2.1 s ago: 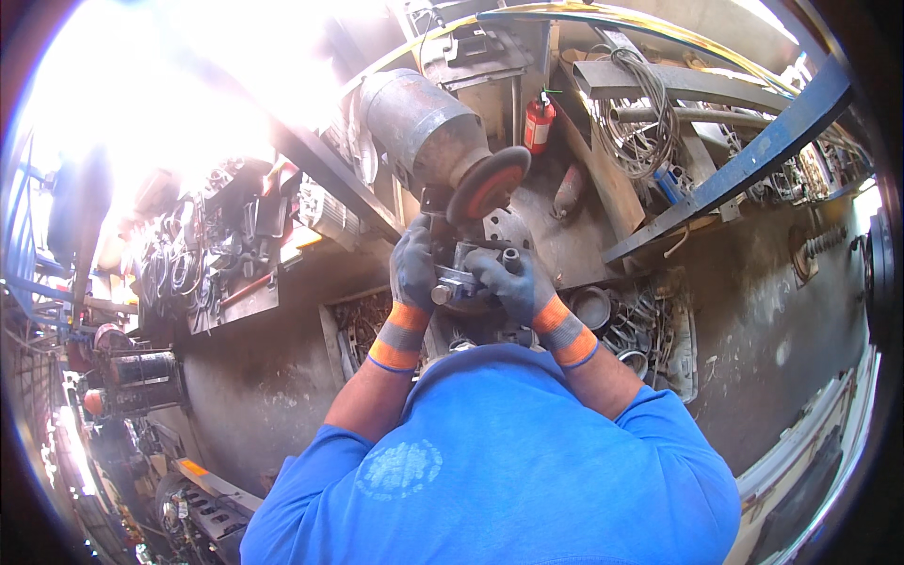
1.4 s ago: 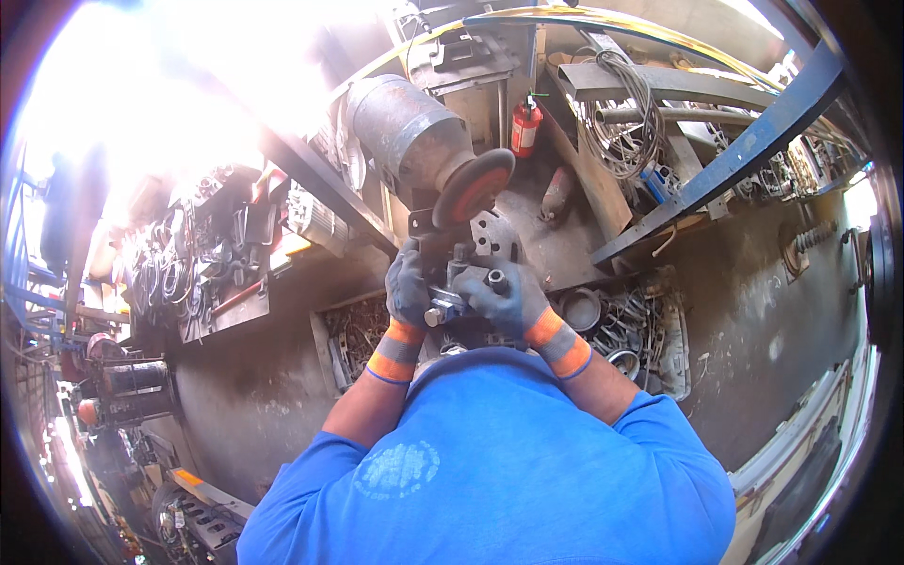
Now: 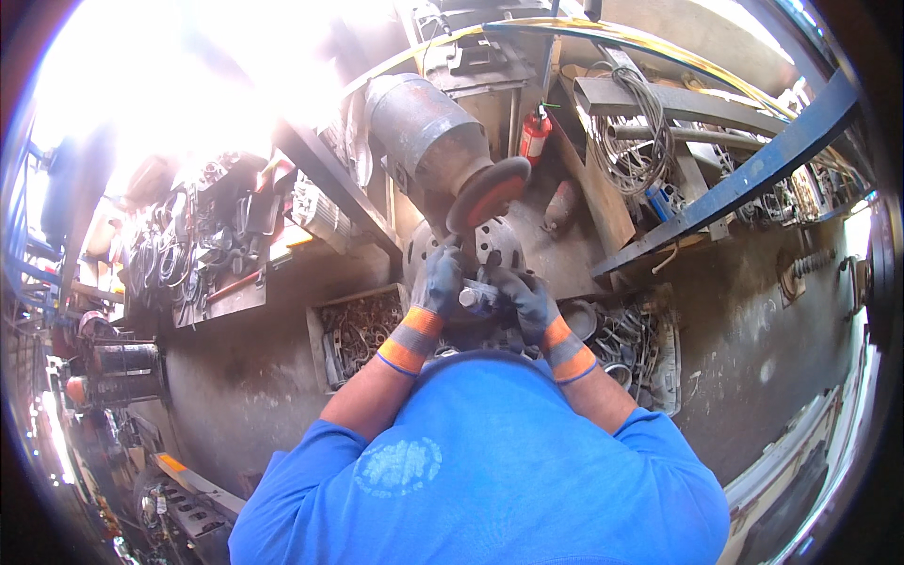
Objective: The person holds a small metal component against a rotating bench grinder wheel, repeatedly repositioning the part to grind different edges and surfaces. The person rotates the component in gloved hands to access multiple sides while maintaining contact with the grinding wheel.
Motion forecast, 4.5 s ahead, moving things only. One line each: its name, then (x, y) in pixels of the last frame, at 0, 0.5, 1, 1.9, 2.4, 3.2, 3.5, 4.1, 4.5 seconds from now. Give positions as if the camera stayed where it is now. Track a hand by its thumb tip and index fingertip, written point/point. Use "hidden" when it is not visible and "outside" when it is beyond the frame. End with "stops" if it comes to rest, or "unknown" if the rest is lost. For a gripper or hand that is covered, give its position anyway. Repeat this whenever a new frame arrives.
metal component with bracket and fittings: (475, 295) (462, 289) (469, 285) (470, 277) (456, 285) (458, 281) (466, 285) (474, 278) (466, 273)
left hand: (454, 251)/(464, 235) (444, 258)/(460, 242) (449, 248)/(458, 238) (454, 250)/(452, 238) (425, 250)/(440, 229) (426, 248)/(448, 224) (436, 253)/(457, 228) (443, 251)/(456, 226) (432, 252)/(447, 229)
right hand: (499, 279)/(485, 278) (486, 277)/(470, 278) (489, 262)/(476, 262) (487, 251)/(473, 251) (479, 268)/(467, 279) (481, 267)/(471, 270) (485, 268)/(477, 272) (493, 262)/(484, 252) (493, 253)/(475, 253)

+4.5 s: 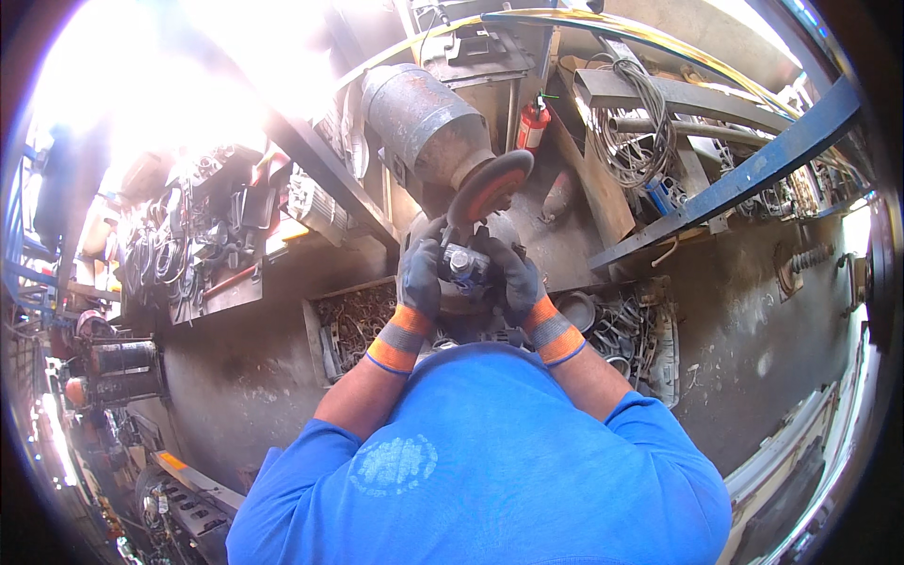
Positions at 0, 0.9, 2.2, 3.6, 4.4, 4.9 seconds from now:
metal component with bracket and fittings: (466, 267) (470, 264) (474, 263) (448, 294) (458, 271) (465, 273)
left hand: (431, 245)/(446, 221) (440, 243)/(457, 229) (444, 231)/(456, 223) (423, 272)/(439, 246) (431, 244)/(445, 232) (436, 284)/(441, 253)
right hand: (494, 246)/(475, 246) (494, 237)/(466, 237) (498, 243)/(466, 244) (466, 298)/(462, 289) (469, 273)/(457, 270) (487, 267)/(463, 255)

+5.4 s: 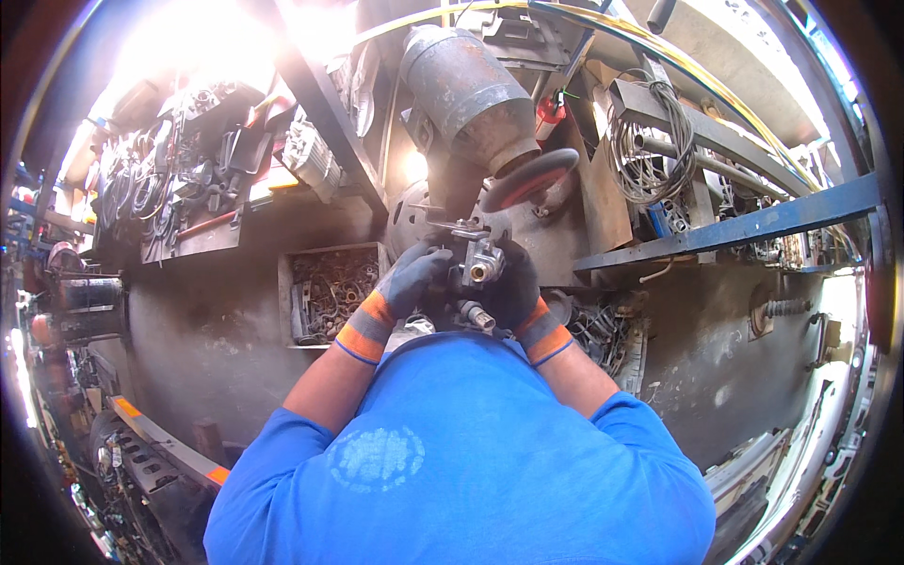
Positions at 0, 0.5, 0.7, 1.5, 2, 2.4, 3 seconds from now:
metal component with bracket and fittings: (469, 270) (464, 264) (467, 245) (470, 240) (470, 241) (467, 237) (463, 241)
left hand: (444, 253)/(457, 242) (443, 234)/(444, 238) (448, 209)/(447, 217) (449, 202)/(446, 208) (451, 206)/(444, 204) (453, 198)/(447, 205) (445, 208)/(440, 212)
right hand: (490, 243)/(461, 242) (493, 246)/(465, 242) (487, 251)/(470, 241) (485, 239)/(469, 224) (489, 238)/(474, 224) (484, 239)/(470, 229) (472, 255)/(457, 244)

